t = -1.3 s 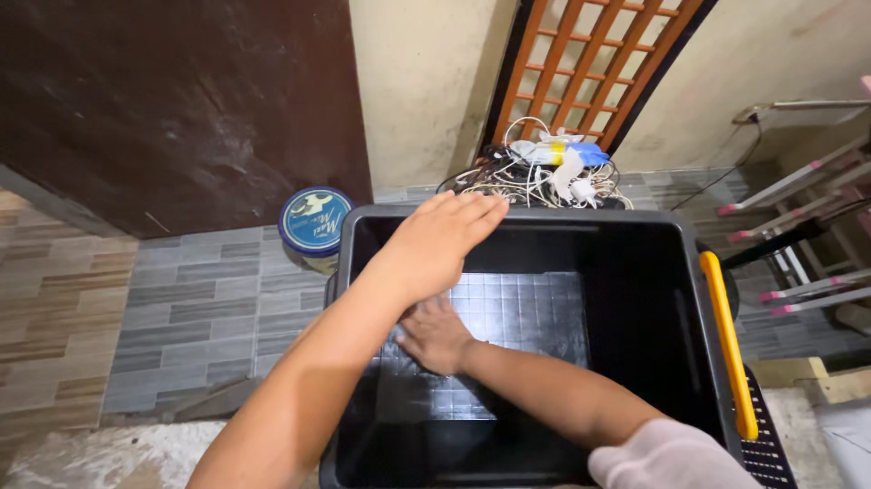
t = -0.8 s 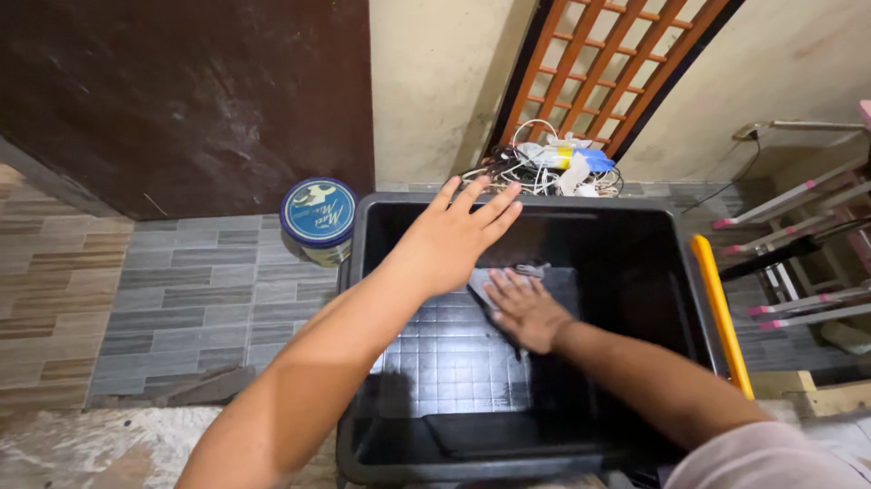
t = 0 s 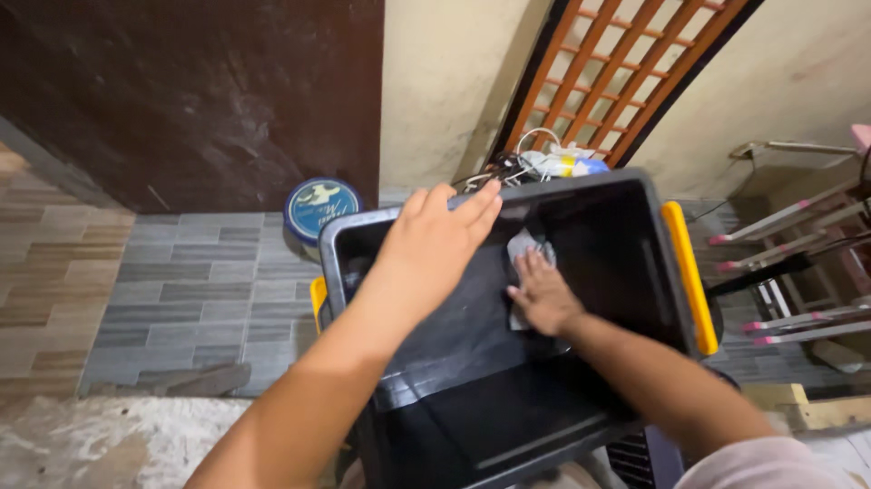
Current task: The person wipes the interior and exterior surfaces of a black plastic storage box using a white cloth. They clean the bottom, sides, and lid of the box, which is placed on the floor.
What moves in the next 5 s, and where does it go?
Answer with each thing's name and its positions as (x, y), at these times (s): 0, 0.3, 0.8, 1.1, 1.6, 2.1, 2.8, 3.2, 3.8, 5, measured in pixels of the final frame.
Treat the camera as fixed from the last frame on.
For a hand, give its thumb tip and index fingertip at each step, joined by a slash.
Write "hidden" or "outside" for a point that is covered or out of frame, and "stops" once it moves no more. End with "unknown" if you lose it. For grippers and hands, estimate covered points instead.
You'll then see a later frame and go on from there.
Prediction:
black plastic storage box with yellow latches: (510, 333) (513, 323) (507, 330) (518, 332) (507, 335) (490, 339) (501, 325) (474, 305) (481, 298) (539, 308)
white cloth: (528, 269) (445, 318) (531, 313) (518, 348) (538, 333) (506, 385) (624, 378) (579, 269) (516, 258) hidden
left hand: (466, 236)/(494, 197) (469, 252)/(503, 203) (455, 253)/(492, 210) (478, 257)/(515, 209) (491, 259)/(523, 210) (509, 271)/(538, 221) (488, 228)/(513, 186) (426, 217)/(449, 188) (422, 158)/(439, 174) (426, 142)/(467, 167)
right hand: (505, 293)/(517, 255) (445, 355)/(429, 322) (523, 359)/(522, 340) (454, 381)/(484, 369) (528, 362)/(522, 350) (491, 386)/(477, 367) (629, 395)/(607, 362) (587, 273)/(571, 246) (526, 250)/(522, 243) (384, 302)/(379, 300)

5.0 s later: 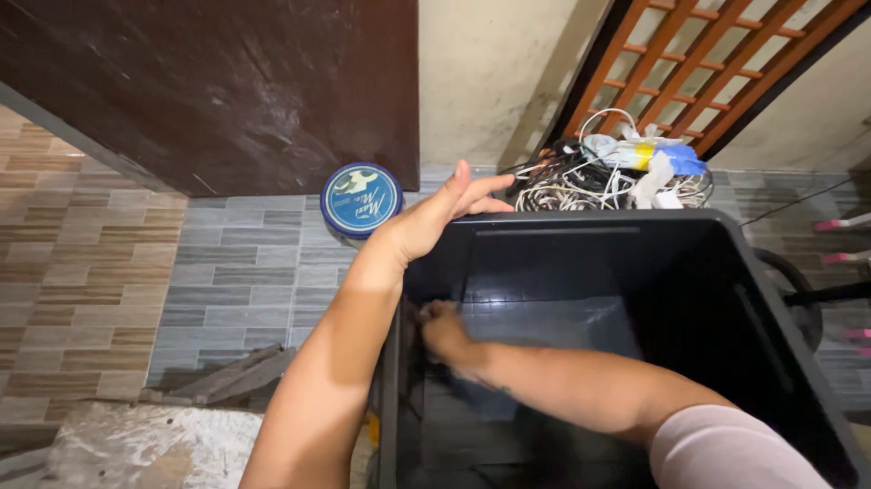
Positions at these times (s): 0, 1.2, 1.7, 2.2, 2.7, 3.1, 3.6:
black plastic storage box with yellow latches: (599, 367) (604, 399) (609, 351) outside outside outside outside
white cloth: hidden (588, 455) (675, 441) outside outside outside outside
left hand: (461, 162)/(514, 181) (465, 208)/(502, 194) (534, 97)/(547, 148) outside outside outside outside
right hand: (421, 315)/(417, 310) (607, 486)/(637, 486) outside outside outside outside outside

